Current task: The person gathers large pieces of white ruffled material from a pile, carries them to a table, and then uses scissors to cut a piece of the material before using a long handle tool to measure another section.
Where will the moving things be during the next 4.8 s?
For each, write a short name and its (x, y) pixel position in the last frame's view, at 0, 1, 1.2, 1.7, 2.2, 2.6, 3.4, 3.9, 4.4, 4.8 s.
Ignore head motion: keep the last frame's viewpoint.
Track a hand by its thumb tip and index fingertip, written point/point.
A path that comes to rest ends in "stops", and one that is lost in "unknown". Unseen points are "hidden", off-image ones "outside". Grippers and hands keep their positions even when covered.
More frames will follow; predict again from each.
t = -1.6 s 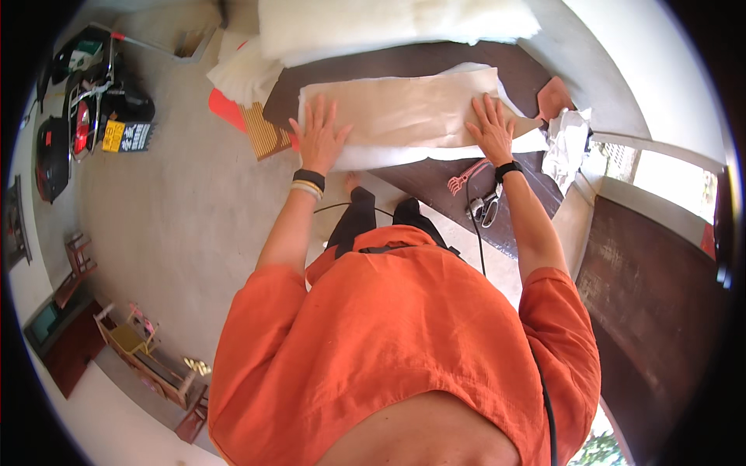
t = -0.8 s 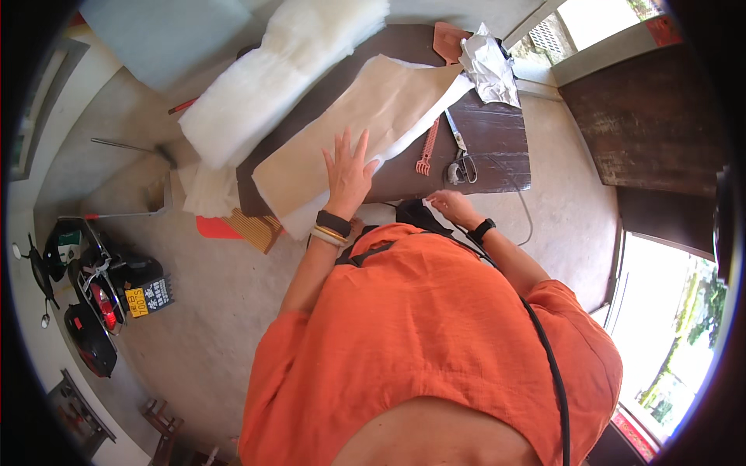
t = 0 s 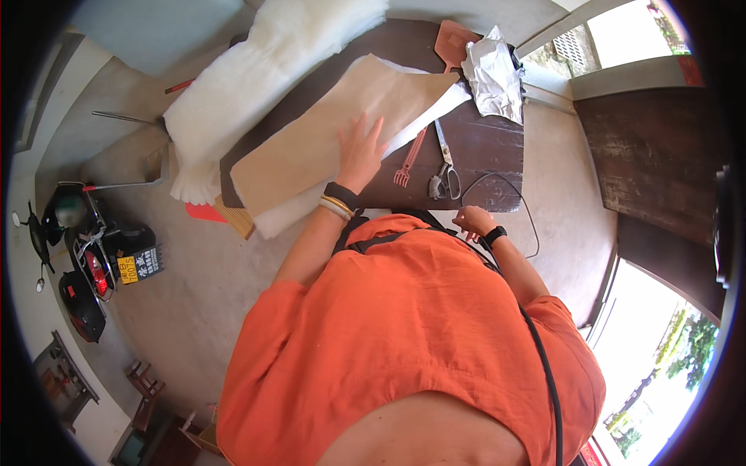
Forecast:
left hand: (384, 142)/(380, 114) (330, 177)/(317, 150) (331, 178)/(319, 151) unknown
right hand: (455, 218)/(460, 223) (446, 179)/(451, 168) stops

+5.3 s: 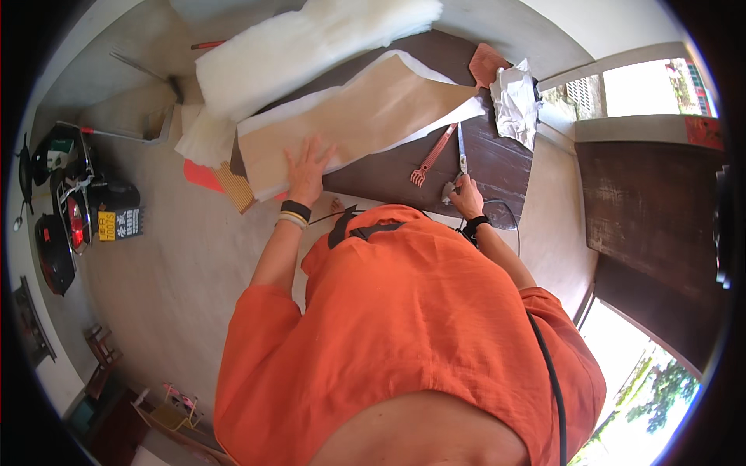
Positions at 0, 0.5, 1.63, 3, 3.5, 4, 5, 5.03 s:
brown paper pattern: (350, 121) (354, 126) (349, 130) (362, 126) (349, 120) (349, 130) (350, 139) (352, 141)
thin white batting sheet: (331, 92) (331, 92) (331, 92) (428, 72) (426, 119) (360, 92) (365, 101) (367, 104)
long-handled red fly swatter: (455, 123) (455, 123) (455, 123) (455, 123) (455, 123) (450, 117) (469, 117) (469, 119)
left hand: (320, 166)/(332, 143) (428, 129)/(434, 95) (302, 135)/(289, 124) (383, 105)/(375, 78) (415, 101)/(410, 75) (418, 107)/(412, 82) (431, 140)/(431, 116) (431, 146)/(432, 122)
right hand: (453, 190)/(460, 181) (464, 191)/(472, 182) (485, 162)/(486, 152) (466, 109)/(470, 112) (426, 145)/(424, 136) (442, 144)/(442, 137) (451, 142)/(444, 137) (451, 147)/(443, 144)

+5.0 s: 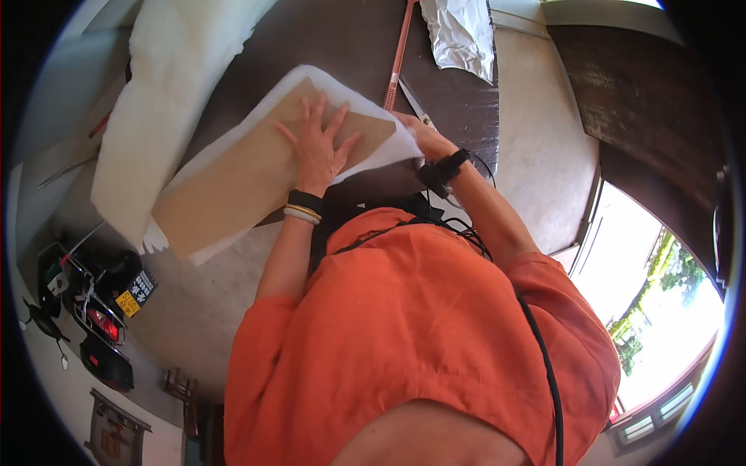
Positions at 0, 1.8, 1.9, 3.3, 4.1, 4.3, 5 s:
brown paper pattern: (268, 165) (252, 199) stops
thin white batting sheet: (262, 116) (239, 217) stops
long-handled red fly swatter: (400, 56) (210, 212) (205, 231) (150, 342) (73, 365) (55, 325) hidden
left hand: (355, 132)/(345, 102) (274, 248)/(264, 215) (265, 264)/(259, 229) (153, 347)/(151, 338) (109, 357)/(96, 364) (94, 317)/(83, 317) unknown
right hand: (380, 120)/(372, 115) (333, 247)/(323, 235) (325, 257)/(315, 245) (144, 340)/(142, 335) (59, 384)/(56, 372) (48, 350)/(46, 338) (43, 276)/(44, 267)

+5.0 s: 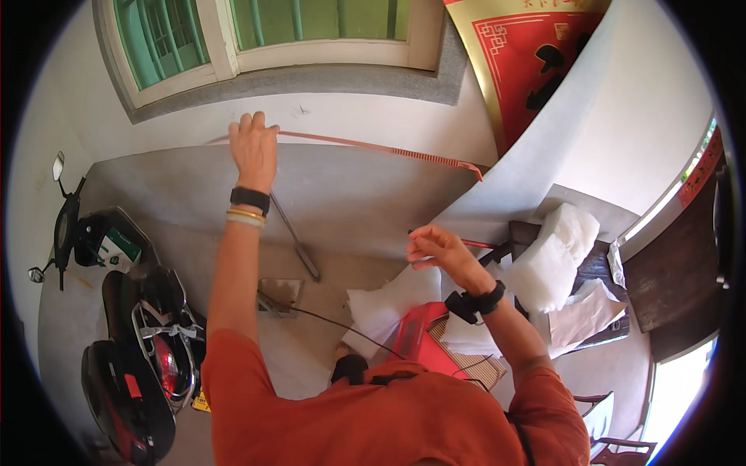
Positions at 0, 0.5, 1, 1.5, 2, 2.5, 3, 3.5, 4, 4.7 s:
long-handled red fly swatter: (338, 141) (333, 60) (338, 47) (348, 73) (333, 70) hidden hidden hidden hidden hidden
left hand: (274, 131)/(273, 133) (281, 68)/(285, 65) (283, 58)/(287, 56) (297, 72)/(298, 69) (315, 88)/(323, 73) (427, 273)/(435, 264) (566, 373)/(575, 363) (593, 337)/(599, 325) (608, 320)/(608, 311) (616, 321)/(610, 319)
right hand: (421, 237)/(413, 236) (400, 263)/(397, 267) (425, 290)/(420, 292) (419, 300)/(416, 302) (408, 310)/(405, 313) (452, 369)/(446, 367) (538, 428)/(530, 425) (587, 401)/(581, 401) (613, 342)/(608, 341) (612, 316)/(611, 327)

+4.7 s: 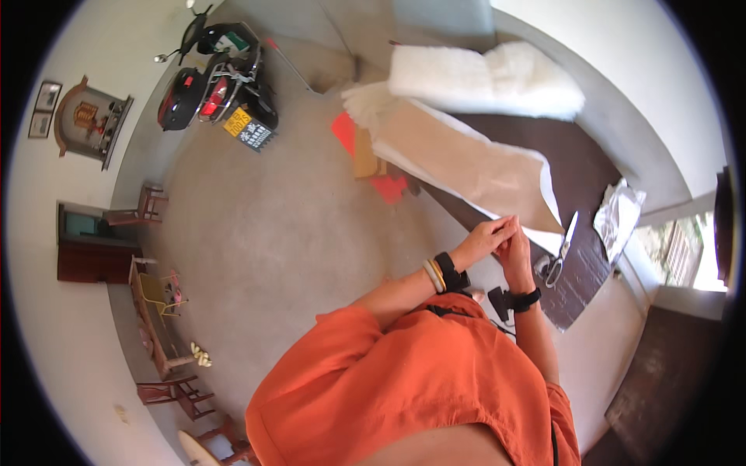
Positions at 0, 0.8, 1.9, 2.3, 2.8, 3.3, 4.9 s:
left hand: (514, 224)/(518, 223) (253, 229)/(255, 215) (154, 218)/(159, 213) (153, 189)/(158, 185) (148, 155)/(152, 154) (160, 115)/(166, 111) (231, 48)/(232, 47)
right hand: (518, 215)/(506, 231) (254, 205)/(253, 218) (152, 209)/(156, 214) (149, 182)/(153, 187) (149, 149)/(150, 153) (166, 110)/(164, 114) (215, 68)/(214, 70)

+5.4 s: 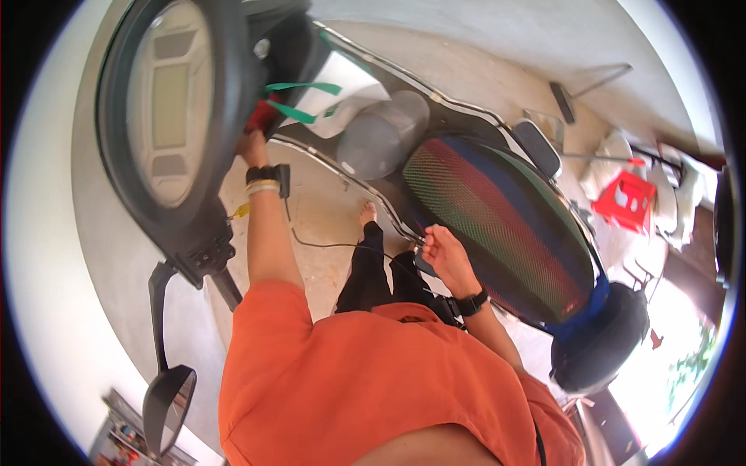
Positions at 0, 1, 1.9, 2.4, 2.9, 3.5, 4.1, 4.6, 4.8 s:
left hand: (254, 120)/(248, 118) (500, 389)/(521, 375) (439, 461)/(436, 457) outside outside outside outside outside outside
right hand: (439, 226)/(431, 230) (522, 338)/(518, 310) (455, 450)/(460, 444) outside/(427, 465) outside outside outside outside outside

